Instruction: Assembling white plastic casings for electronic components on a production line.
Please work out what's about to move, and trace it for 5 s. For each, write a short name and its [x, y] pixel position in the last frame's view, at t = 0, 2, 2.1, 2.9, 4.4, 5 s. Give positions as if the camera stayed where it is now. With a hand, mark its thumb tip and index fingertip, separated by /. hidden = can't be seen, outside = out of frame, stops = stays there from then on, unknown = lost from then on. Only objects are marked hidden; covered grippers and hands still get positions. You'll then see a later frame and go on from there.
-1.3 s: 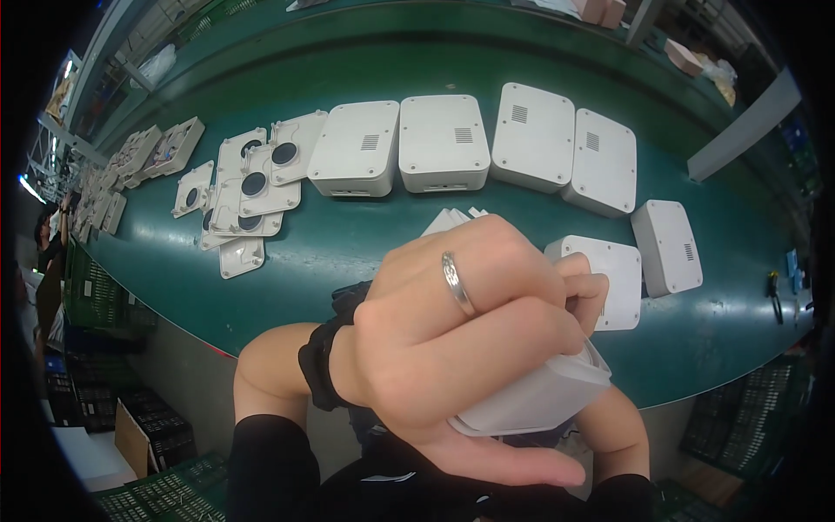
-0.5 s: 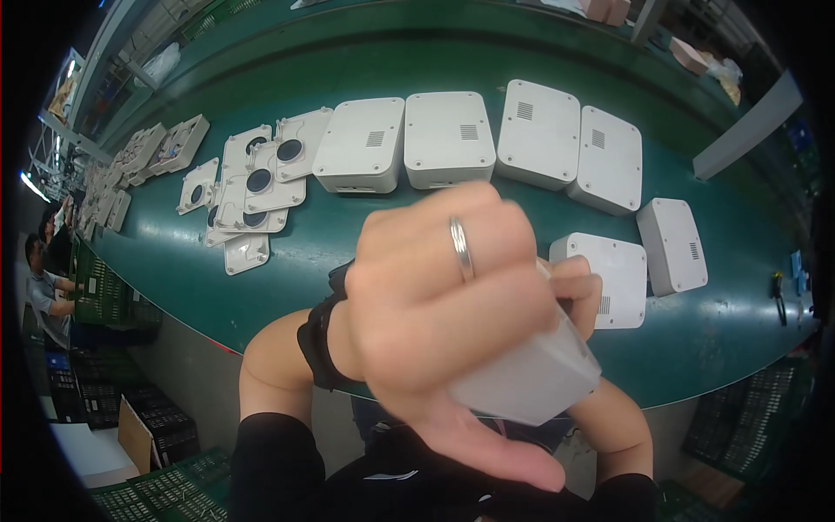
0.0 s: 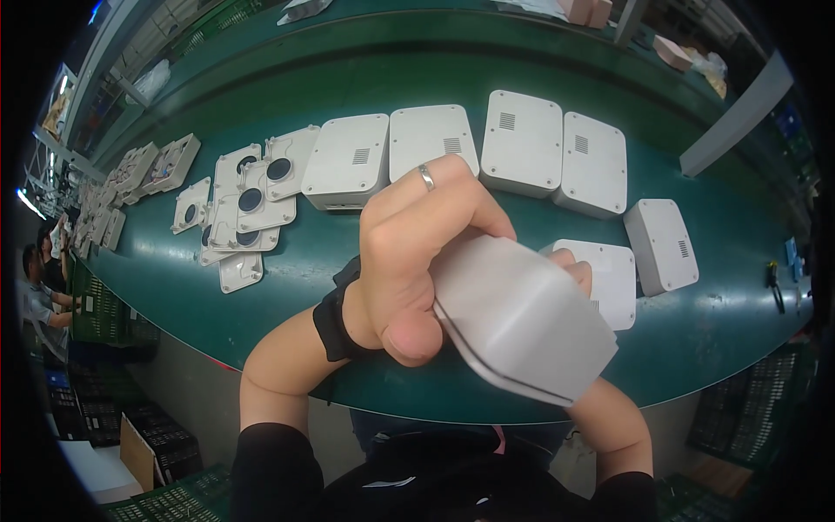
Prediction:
white plastic casing with vented cover: [522, 320] [477, 304] [482, 307] [493, 287] [468, 277] [468, 277]
white casing with blue battery: [172, 163] [172, 163] [172, 163] [172, 163] [350, 323] [350, 326]
left hand: [415, 390]/[488, 231] [544, 207]/[469, 211] [552, 213]/[476, 215] [330, 82]/[322, 98] [336, 374]/[319, 363] [300, 316]/[297, 294]
right hand: [481, 305]/[520, 284] [479, 336]/[500, 282] [488, 340]/[509, 283] [507, 330]/[530, 274] [409, 364]/[396, 297] [377, 332]/[361, 310]

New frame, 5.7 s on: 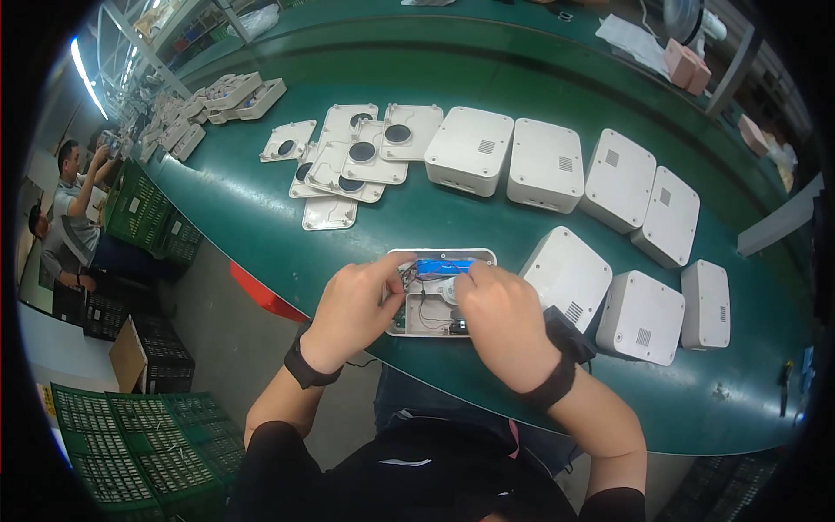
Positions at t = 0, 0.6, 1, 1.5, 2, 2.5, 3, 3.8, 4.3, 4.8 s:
left hand: [394, 298]/[412, 263] [425, 268]/[440, 255] [423, 273]/[437, 271] [403, 277]/[437, 263] [400, 268]/[427, 251] [379, 265]/[400, 248] [376, 269]/[391, 255] [393, 282]/[401, 276] [378, 266]/[377, 249] [394, 286]/[388, 281]
right hand: [476, 303]/[470, 292] [498, 308]/[481, 288] [482, 307]/[472, 285] [476, 311]/[479, 292] [475, 311]/[471, 286] [492, 305]/[481, 287] [495, 311]/[480, 295] [491, 311]/[471, 277] [491, 298]/[477, 266] [515, 299]/[500, 267]

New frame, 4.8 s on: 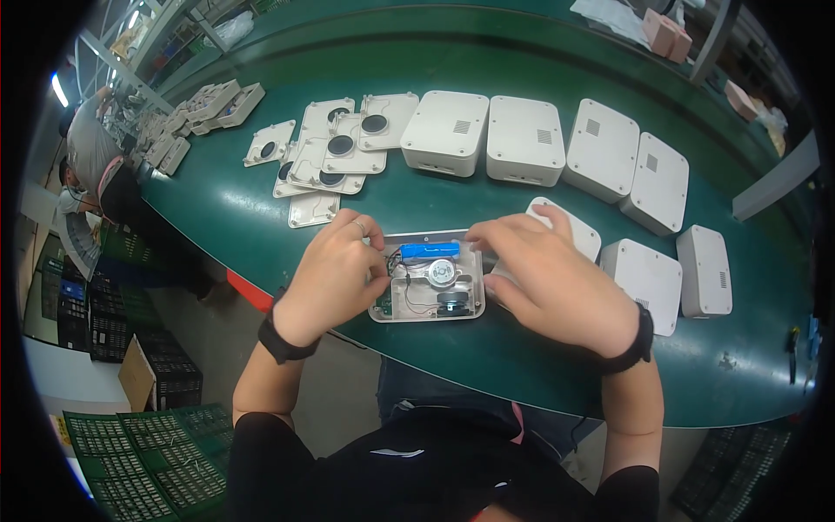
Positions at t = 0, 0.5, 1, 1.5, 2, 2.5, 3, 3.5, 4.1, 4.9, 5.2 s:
white lid with black disc: [355, 146] [352, 147] [295, 125] [324, 218] [337, 224] [364, 226] [290, 191] [353, 203] [409, 251] [416, 269] [422, 271]
left hand: [380, 275]/[373, 271] [333, 153]/[313, 170] [262, 141]/[259, 149] [303, 283]/[289, 285] [323, 289]/[307, 294] [331, 288]/[316, 297] [287, 259]/[275, 267] [331, 270]/[319, 278] [341, 279]/[336, 289] [336, 279]/[331, 285] [348, 290]/[344, 294]
right hand: [500, 277]/[481, 245] [577, 272]/[558, 226] [594, 280]/[579, 242] [609, 317]/[603, 287] [578, 299]/[571, 258] [554, 289]/[549, 243] [397, 345]/[387, 283] [401, 345]/[390, 291] [386, 350]/[384, 295] [362, 449]/[344, 390] [358, 459]/[342, 403]

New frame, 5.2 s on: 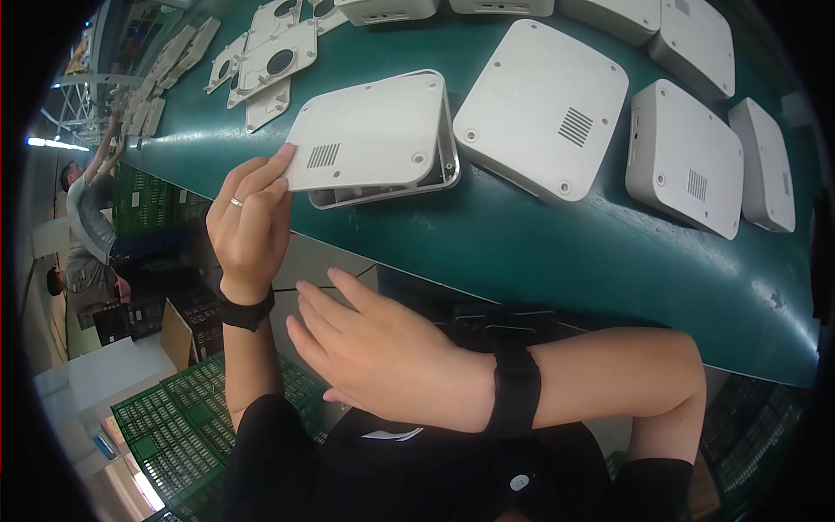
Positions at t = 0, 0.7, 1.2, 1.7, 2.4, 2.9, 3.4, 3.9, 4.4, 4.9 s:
white casing with blue battery: [389, 189] [389, 189] [381, 153] [384, 148] [385, 147] [386, 146] [387, 143] [388, 145] [387, 147] [388, 156]
white lid with black disc: [367, 133] [379, 135] [378, 139] [373, 133] [374, 132] [376, 130] [374, 130] [372, 130] [376, 134] [387, 139]
left hand: [288, 179]/[276, 184] [348, 213]/[321, 166] [352, 210]/[346, 136] [354, 211]/[346, 116] unknown
right hand: [326, 388]/[298, 320] [339, 388]/[308, 327] [343, 383]/[318, 322] [342, 384]/[320, 321] [344, 378]/[327, 316] [344, 376]/[327, 314] unknown

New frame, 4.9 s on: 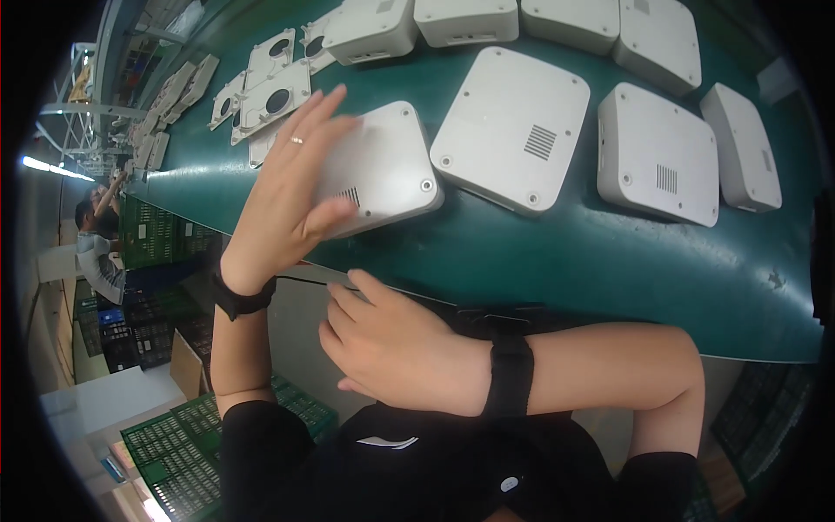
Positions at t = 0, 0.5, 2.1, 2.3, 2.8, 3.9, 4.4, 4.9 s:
white casing with blue battery: [377, 183] [377, 183] [593, 42] [591, 56] [551, 66] [628, 99] [666, 109] [646, 98]
white lid with black disc: [376, 167] [376, 167] [577, 111] [583, 124] [513, 116] [571, 139] [618, 149] [596, 143]
left hand: [366, 200]/[354, 114] [422, 186]/[413, 102] [520, 18]/outside [521, 27]/outside unknown
right hand: [347, 374]/[338, 319] [348, 343]/[350, 299] [579, 196]/[634, 86] [578, 201]/[622, 109] [562, 195]/[595, 92] [575, 207]/[607, 145] [594, 216]/[618, 163] [574, 189]/[593, 126]

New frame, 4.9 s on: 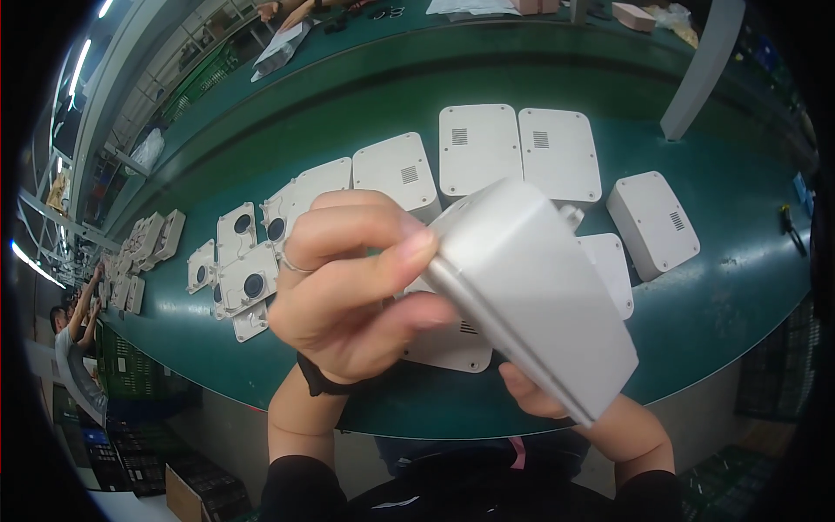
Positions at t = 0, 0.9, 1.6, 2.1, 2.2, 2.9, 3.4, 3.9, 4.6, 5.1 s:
white casing with blue battery: [538, 290] [496, 359] [494, 324] [455, 372] [456, 369] [515, 260] [485, 283] [473, 260] [465, 341] [453, 359]
white lid with black disc: [502, 342] [456, 425] [473, 385] [429, 417] [432, 415] [485, 305] [458, 324] [468, 318] [459, 395] [441, 414]
left hand: [490, 340]/[444, 222] [427, 493]/[462, 287] [463, 464]/[452, 247] [218, 491]/[402, 306] [219, 488]/[401, 309] [365, 242]/[420, 230] [443, 352]/[430, 200] [476, 283]/[431, 222] [442, 485]/[437, 279] [370, 518]/[413, 287]
right hand: [500, 355]/[510, 292] [552, 337]/[479, 319] [526, 355]/[488, 311] [471, 390]/[498, 325] [470, 388]/[495, 327] [495, 371]/[518, 302] [481, 371]/[527, 286] [486, 356]/[536, 248] [472, 390]/[504, 314] [476, 413]/[508, 312]

